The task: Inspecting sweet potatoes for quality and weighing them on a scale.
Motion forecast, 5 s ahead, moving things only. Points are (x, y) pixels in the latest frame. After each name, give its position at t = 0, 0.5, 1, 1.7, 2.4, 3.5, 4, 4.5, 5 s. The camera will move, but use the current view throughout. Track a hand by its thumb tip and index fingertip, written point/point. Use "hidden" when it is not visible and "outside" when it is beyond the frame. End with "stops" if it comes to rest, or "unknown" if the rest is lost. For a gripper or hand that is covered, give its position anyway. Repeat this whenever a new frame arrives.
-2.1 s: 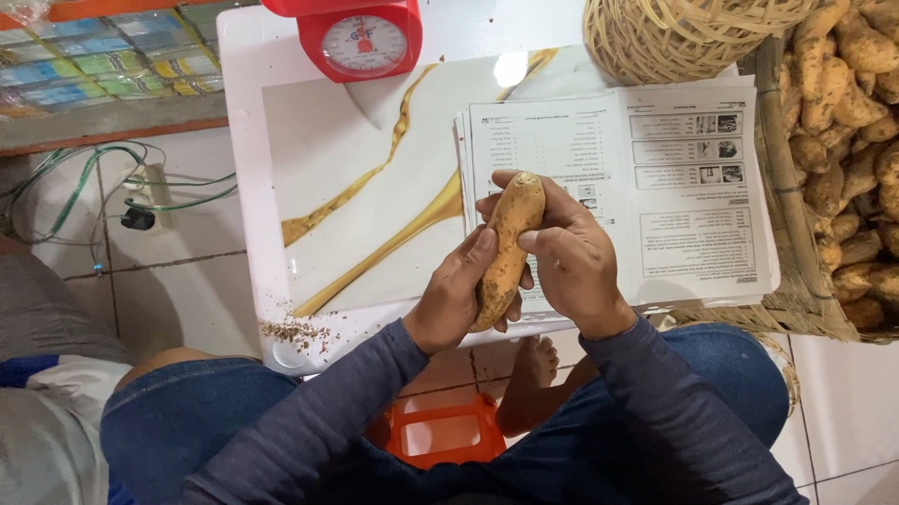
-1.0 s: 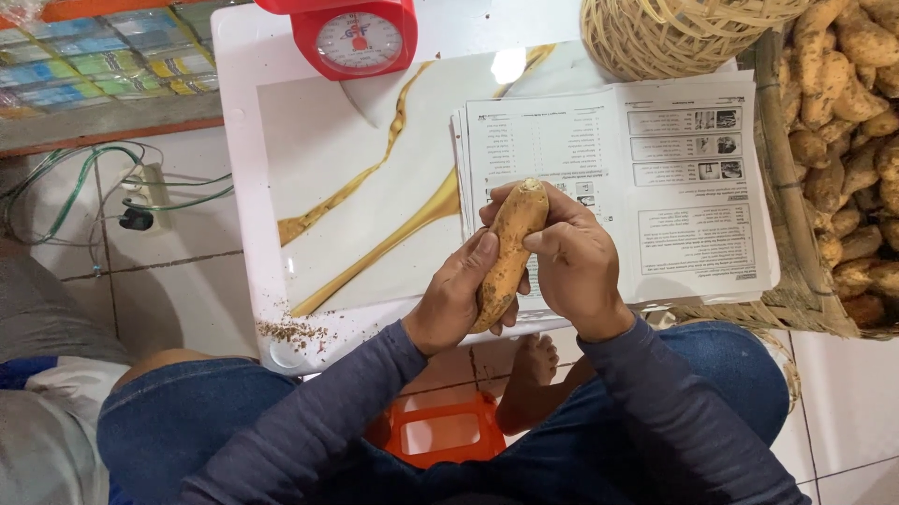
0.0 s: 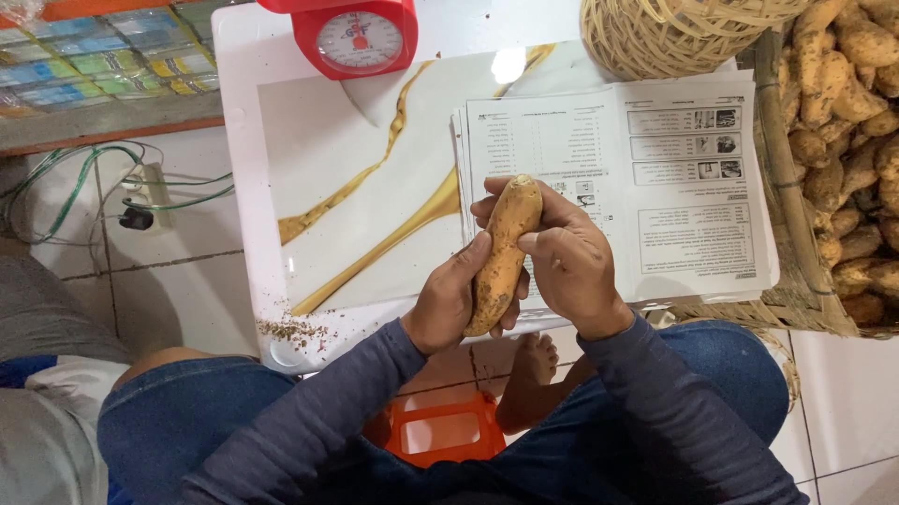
long sweet potato: (504, 252) (513, 260) (508, 252) (528, 235) (523, 240) (511, 242) (514, 241) stops
left hand: (484, 238)/(534, 246) (498, 250)/(533, 240) (502, 251)/(524, 234) (504, 266)/(531, 236) (506, 282)/(539, 251) (497, 283)/(529, 243) (498, 290)/(529, 254) (512, 263)/(534, 258) (503, 296)/(530, 251)
right hand: (530, 248)/(493, 177) (554, 190)/(494, 202) (518, 196)/(496, 179) (554, 180)/(532, 152) (553, 189)/(524, 152) (533, 198)/(509, 157) (538, 196)/(511, 157) (547, 184)/(516, 151) (547, 185)/(517, 152)

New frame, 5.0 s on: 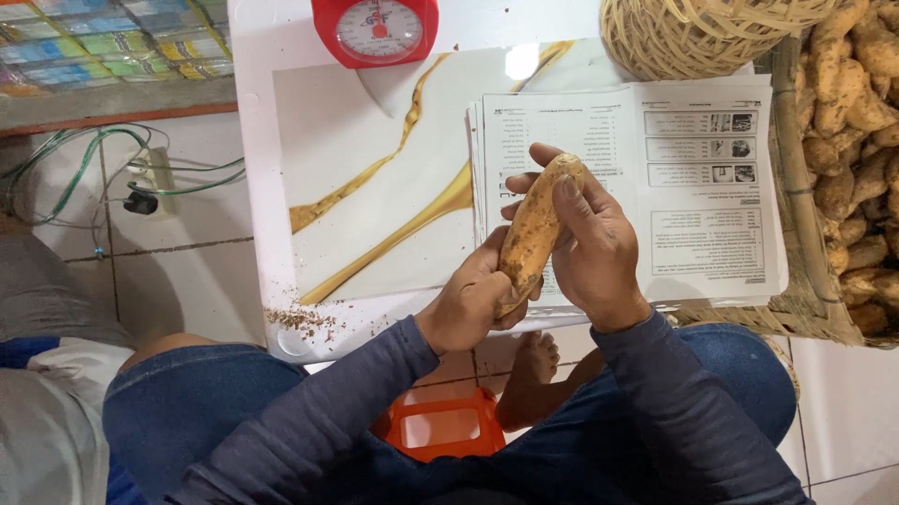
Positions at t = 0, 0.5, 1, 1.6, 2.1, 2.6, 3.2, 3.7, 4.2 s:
long sweet potato: (535, 233) (532, 234) (513, 203) (508, 201) (507, 202) (506, 204) (501, 204) (502, 204) (506, 210)
left hand: (517, 292)/(544, 248) (513, 256)/(542, 239) (489, 221)/(530, 209) (487, 218)/(524, 208) (485, 218)/(520, 204) (486, 219)/(522, 211) (482, 217)/(519, 199) (483, 217)/(520, 203) (485, 220)/(524, 206)
right hand: (570, 182)/(538, 147) (565, 186)/(535, 150) (506, 268)/(485, 200) (512, 253)/(486, 180) (511, 254)/(482, 191) (509, 272)/(484, 214) (498, 266)/(481, 204) (504, 270)/(480, 216) (513, 240)/(483, 195)

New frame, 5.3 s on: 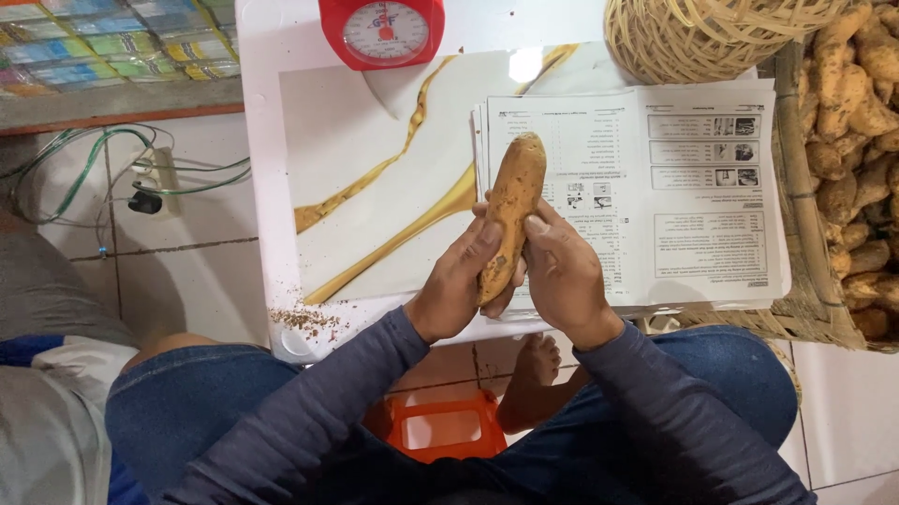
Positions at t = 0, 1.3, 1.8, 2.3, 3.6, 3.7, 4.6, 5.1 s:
long sweet potato: (510, 215) (532, 195) (540, 195) (554, 192) (543, 197) (543, 196) (533, 204) (527, 207)
left hand: (494, 230)/(531, 225) (498, 221)/(529, 247) (526, 278)/(548, 229) (508, 260)/(534, 251) (500, 263)/(522, 260) (498, 271)/(518, 264) (504, 270)/(533, 247) (503, 263)/(533, 224)
right hand: (519, 241)/(488, 193) (553, 196)/(527, 166) (555, 191)/(530, 174) (550, 188)/(551, 161) (535, 202)/(542, 172) (535, 203)/(541, 171) (523, 213)/(523, 162) (517, 217)/(514, 179)

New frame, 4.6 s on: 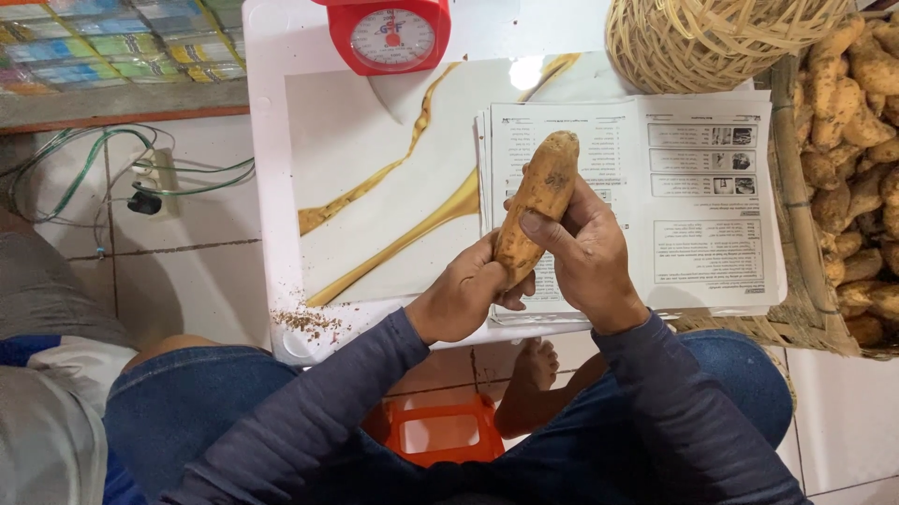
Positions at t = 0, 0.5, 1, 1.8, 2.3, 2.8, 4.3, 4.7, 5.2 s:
long sweet potato: (537, 209) (531, 212) (511, 203) (525, 216) (524, 218) (522, 216) (531, 251) (535, 250) (562, 231)
left hand: (507, 273)/(535, 252) (506, 267)/(535, 228) (489, 217)/(530, 211) (501, 236)/(531, 223) (503, 236)/(528, 215) (486, 227)/(526, 220) (490, 229)/(532, 273) (491, 243)/(537, 289) (539, 263)/(537, 198)
right hand: (528, 217)/(527, 168) (522, 221)/(518, 184) (512, 243)/(494, 207) (536, 243)/(516, 180) (530, 244)/(511, 184) (509, 237)/(513, 188) (526, 205)/(541, 173) (605, 168)/(548, 156) (648, 160)/(587, 151)

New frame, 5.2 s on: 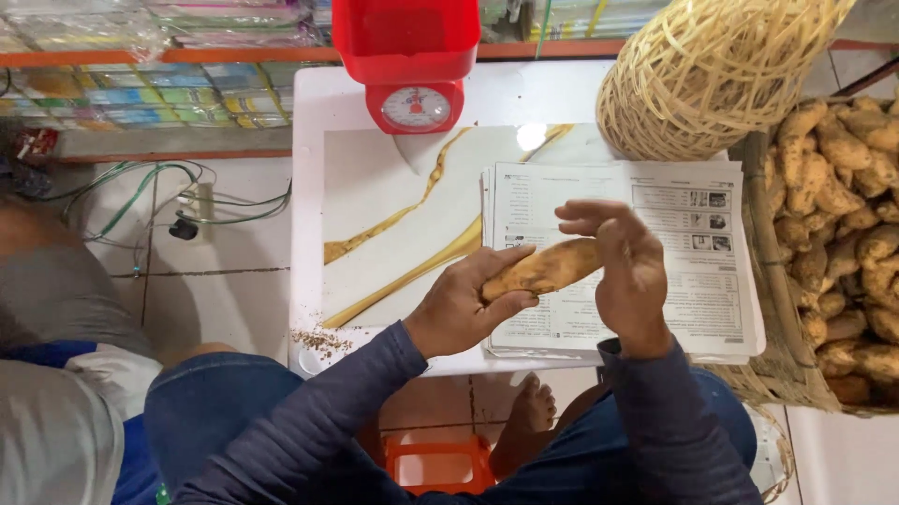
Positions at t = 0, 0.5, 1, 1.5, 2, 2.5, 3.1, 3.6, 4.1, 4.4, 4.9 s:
long sweet potato: (548, 268) (502, 282) (481, 49) outside (408, 7) (427, 23) stops
left hand: (529, 295)/(530, 241) (502, 296)/(469, 272) (474, 313)/(458, 263) (473, 311)/(457, 265) (472, 311)/(456, 265) (486, 326)/(471, 279) (495, 320)/(486, 301) (490, 323)/(480, 305) (486, 322)/(473, 303) (481, 329)/(468, 304) (486, 329)/(477, 309)
right hand: (613, 215)/(569, 205) (519, 288)/(515, 277) (485, 85)/(509, 27) outside (410, 47)/outside (518, 64)/(517, 55) (858, 372)/(851, 354) (821, 334)/(831, 346) (854, 355)/(849, 360) outside/(887, 345) outside

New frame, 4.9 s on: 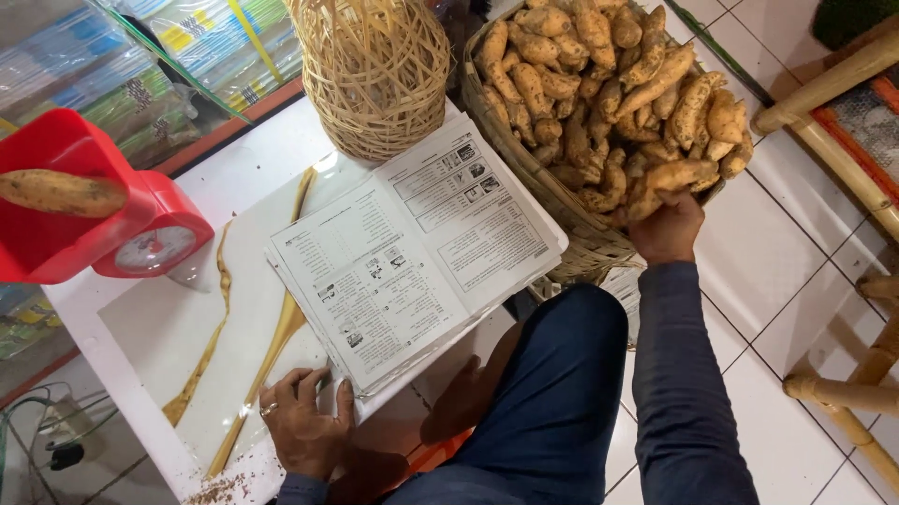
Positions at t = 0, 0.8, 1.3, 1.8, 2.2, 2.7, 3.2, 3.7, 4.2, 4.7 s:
sweet potato with dark dirt patches: (666, 184) (453, 303) (341, 372) (331, 421) (342, 423) (349, 428) (341, 425) (337, 419) (331, 423) (322, 431)
left hand: (343, 382)/(325, 372) (450, 390)/(412, 330) (396, 394)/(363, 344) (395, 425)/(370, 390) (400, 420)/(366, 392) (404, 419)/(371, 390) (400, 413)/(362, 390) (389, 411)/(353, 390) (388, 414)/(351, 389) (383, 426)/(349, 395)
right hand: (662, 197)/(649, 162) (485, 308)/(467, 246) (374, 348)/(352, 318) (370, 408)/(338, 348) (378, 401)/(342, 365) (381, 403)/(341, 376) (380, 410)/(333, 384) (373, 406)/(329, 380) (370, 400)/(329, 376) (368, 403)/(320, 368)

